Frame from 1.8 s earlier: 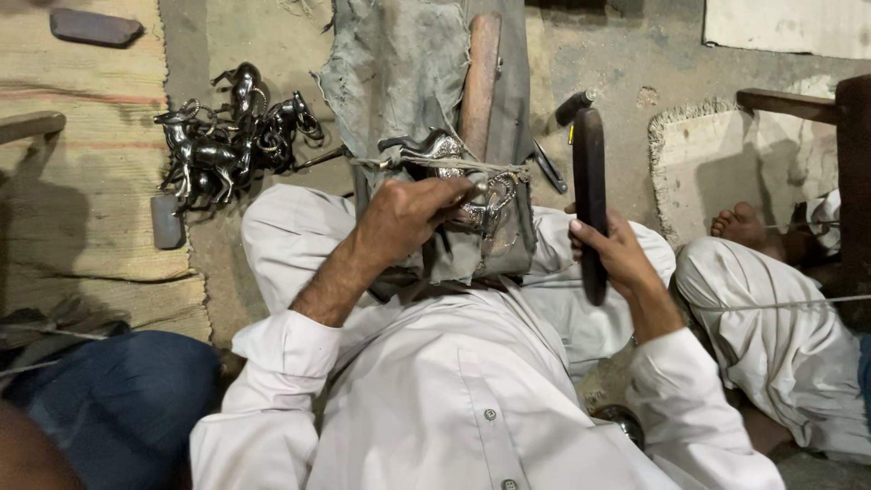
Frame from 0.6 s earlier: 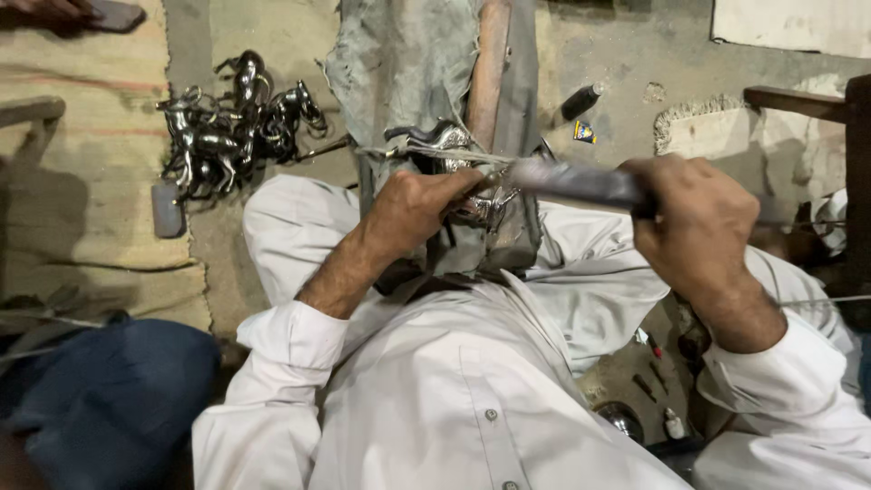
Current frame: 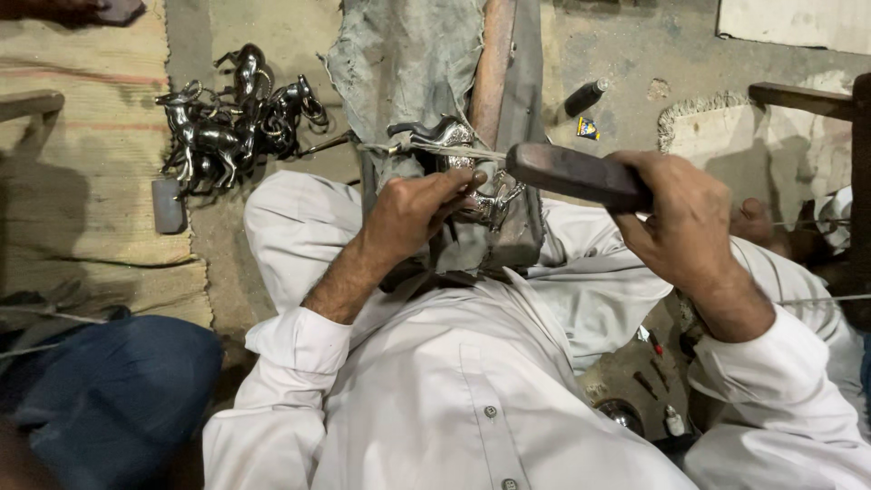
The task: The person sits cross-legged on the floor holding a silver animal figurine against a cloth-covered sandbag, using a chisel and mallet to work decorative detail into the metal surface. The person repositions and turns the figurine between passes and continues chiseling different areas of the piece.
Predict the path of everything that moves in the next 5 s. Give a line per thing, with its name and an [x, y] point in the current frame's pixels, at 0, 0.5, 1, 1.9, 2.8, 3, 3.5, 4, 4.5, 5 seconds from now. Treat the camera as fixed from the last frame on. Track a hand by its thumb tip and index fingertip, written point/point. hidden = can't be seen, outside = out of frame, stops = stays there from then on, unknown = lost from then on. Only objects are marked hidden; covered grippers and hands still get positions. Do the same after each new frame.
dark wooden mallet stick: [619, 185] [642, 194] [646, 186] [652, 151] [641, 82] [670, 101] [675, 120] [652, 99] [671, 123] [649, 122]
left hand: [468, 202]/[473, 173] [453, 205]/[469, 193] [448, 208]/[464, 193] [468, 206]/[470, 175] [478, 198]/[460, 168] [480, 205]/[464, 175] [479, 213]/[465, 176] [476, 218]/[453, 192] [475, 214]/[451, 183] [471, 217]/[462, 191]
right hand: [615, 199]/[617, 159] [617, 183]/[607, 163] [612, 171]/[605, 149] [620, 148]/[607, 124] [641, 101]/[632, 57] [633, 99]/[620, 79] [646, 127]/[628, 107] [635, 109]/[637, 64] [646, 127]/[628, 103] [637, 133]/[615, 94]

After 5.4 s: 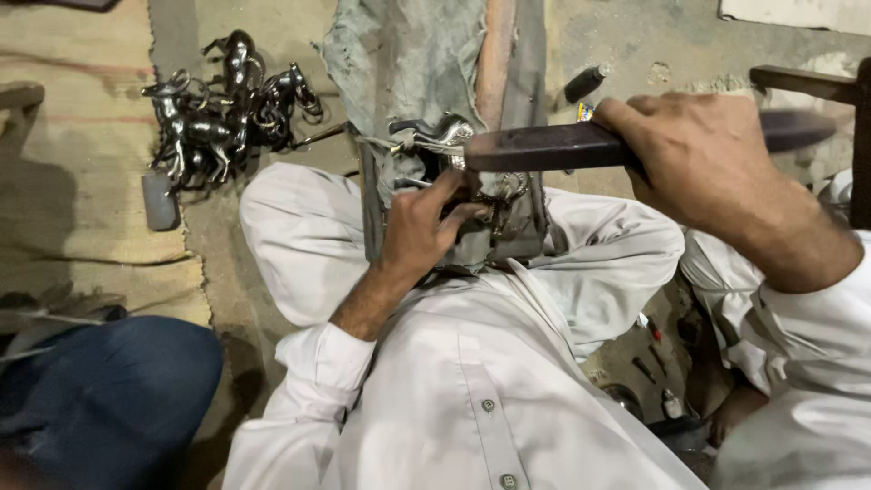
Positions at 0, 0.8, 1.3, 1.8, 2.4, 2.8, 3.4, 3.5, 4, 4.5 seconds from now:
dark wooden mallet stick: [648, 142] [663, 143] [641, 155] [653, 166] [649, 183] [632, 175] [641, 198] [646, 205] [640, 203] [634, 184]
small metal chisel: [471, 186] [470, 189] [468, 194] [473, 197] [472, 201] [471, 203] [481, 223] hidden hidden hidden
left hand: [480, 207]/[466, 175] [466, 203]/[465, 171] [472, 205]/[469, 183] [470, 215]/[471, 182] [476, 214]/[473, 196] [479, 213]/[469, 191] [477, 221]/[479, 211] [470, 228]/[478, 220] [466, 227]/[475, 205] [474, 220]/[471, 201]
right hand: [626, 147]/[612, 118] [639, 148]/[626, 125] [632, 150]/[614, 130] [640, 160]/[623, 154] [624, 190]/[617, 169] [624, 176]/[624, 163] [630, 187]/[626, 168] [623, 198]/[615, 192] [631, 199]/[608, 189] [616, 176]/[605, 166]

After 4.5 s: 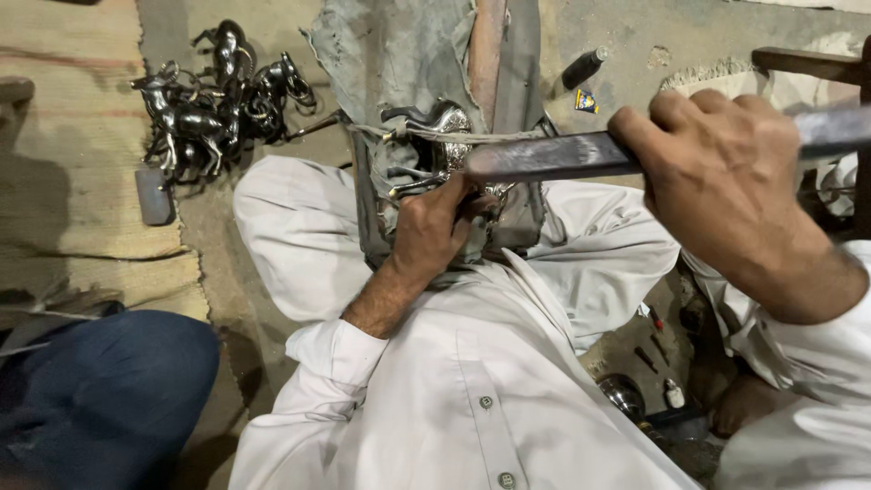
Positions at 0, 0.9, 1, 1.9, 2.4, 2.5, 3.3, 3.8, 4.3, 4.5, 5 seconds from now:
dark wooden mallet stick: [670, 148] [635, 128] [639, 130] [589, 102] [631, 118] [612, 127] [628, 140] [644, 162] [638, 184] [627, 189] [515, 297]
small metal chisel: hidden [450, 173] [454, 184] [449, 176] [437, 180] [453, 183] [451, 198] [430, 196] [406, 195] [396, 194] [316, 159]
left hand: [476, 199]/[472, 177] [459, 189]/[443, 163] [461, 195]/[448, 173] [460, 196]/[444, 170] [464, 197]/[443, 168] [471, 205]/[452, 175] [459, 212]/[450, 185] [465, 213]/[461, 195] [472, 229]/[463, 205] [424, 201]/[403, 190] [320, 158]/[326, 152]
right hand: [647, 140]/[634, 127] [604, 139]/[618, 101] [615, 134]/[627, 97] [596, 105]/[579, 66] [605, 120]/[581, 96] [609, 135]/[593, 104] [631, 144]/[608, 112] [620, 157]/[622, 143] [614, 188]/[615, 166] [621, 207]/[629, 180] [535, 255]/[536, 238]

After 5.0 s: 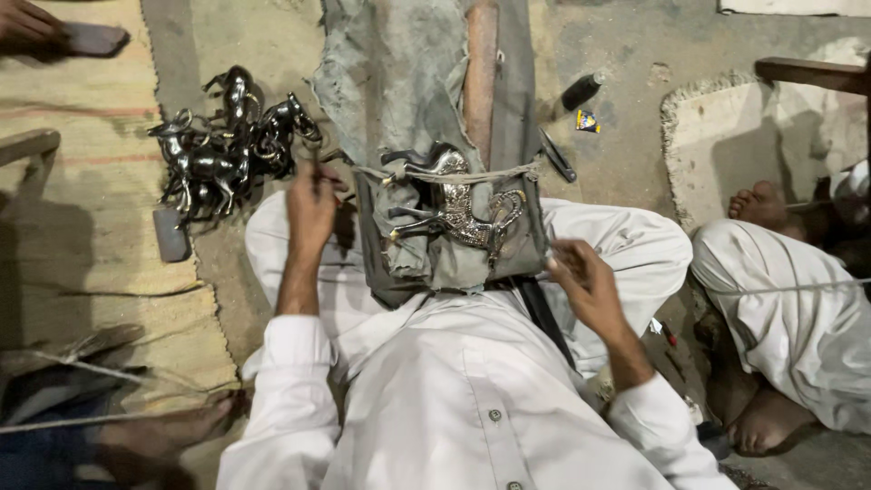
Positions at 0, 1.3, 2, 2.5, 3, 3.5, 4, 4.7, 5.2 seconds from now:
engraved silver ram figurine: [456, 199] [460, 225] [466, 216] [464, 211] [474, 233] [452, 182] stops
small metal chisel: [324, 174] hidden [395, 212] [383, 231] [380, 189] [415, 264] [406, 230] [404, 218] [407, 219]
grey tie cord: [452, 177] [440, 192] [451, 203] [444, 211] [445, 186] [456, 234] [448, 220] [443, 227] [442, 226]
left hand: [328, 173]/[334, 167] [305, 104]/[316, 102] [416, 214]/[404, 193] [403, 236]/[402, 231] [405, 178]/[404, 174] [426, 265]/[424, 261] [416, 232]/[405, 206] stops
right hand: [551, 261]/[551, 244] [508, 239]/[506, 228] [508, 239]/[507, 230] [511, 222]/[506, 212] [535, 223]/[529, 210] [473, 121]/[461, 112] [487, 199]/[501, 180] [479, 231]/[492, 225] [472, 242]/[480, 232]

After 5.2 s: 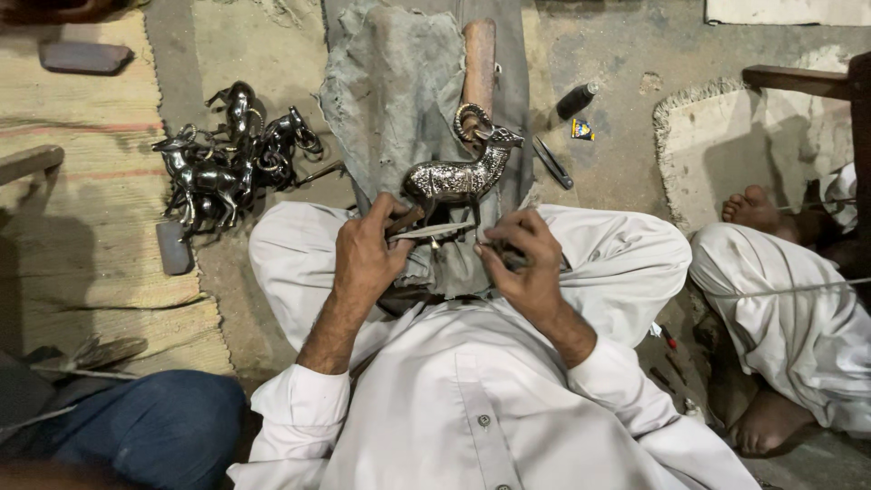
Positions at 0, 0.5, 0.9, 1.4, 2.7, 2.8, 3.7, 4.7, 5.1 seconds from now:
small metal chisel: [401, 223] [409, 236] [418, 246] [419, 248] hidden hidden hidden hidden [360, 170]
left hand: [408, 237]/[397, 210] [424, 252]/[407, 213] [417, 251]/[414, 211] [430, 252]/[414, 221] [360, 144]/[373, 134] [366, 135]/[380, 130] [398, 173]/[395, 154] [396, 177]/[393, 157] [380, 162]/[384, 150]
right hand: [480, 250]/[489, 236] [482, 254]/[479, 243] [486, 253]/[479, 245] [473, 248]/[497, 228] [481, 230]/[490, 212] [481, 231]/[490, 213] [487, 231]/[494, 215] [490, 224]/[498, 208] [490, 224]/[497, 208]

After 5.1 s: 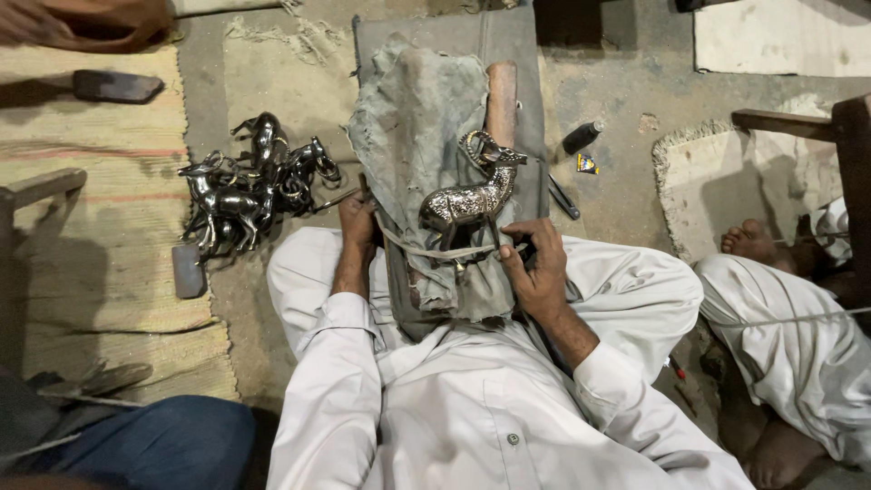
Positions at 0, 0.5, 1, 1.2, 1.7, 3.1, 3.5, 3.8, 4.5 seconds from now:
dark wooden mallet stick: hidden hidden [557, 354] [557, 354] [591, 297] [562, 88] [553, 55] [557, 89] [565, 63]
small metal chisel: [365, 191] [349, 199] [335, 206] [312, 210] [404, 153] [435, 152] [436, 152] stops
left hand: [385, 183]/[390, 171] [398, 183]/[401, 177] [348, 206]/[345, 185] [329, 216]/[321, 202] [422, 174]/[415, 150] [447, 178]/[430, 151] [443, 178]/[430, 155] [452, 176]/[437, 143] [448, 181]/[434, 151]
right hand: [502, 246]/[509, 230] [500, 252]/[508, 235] [554, 246]/[563, 233] [542, 297]/[544, 269] [582, 281]/[566, 283] [545, 113]/[532, 75] [529, 95]/[540, 55] [552, 113]/[535, 65] [543, 99]/[557, 56]

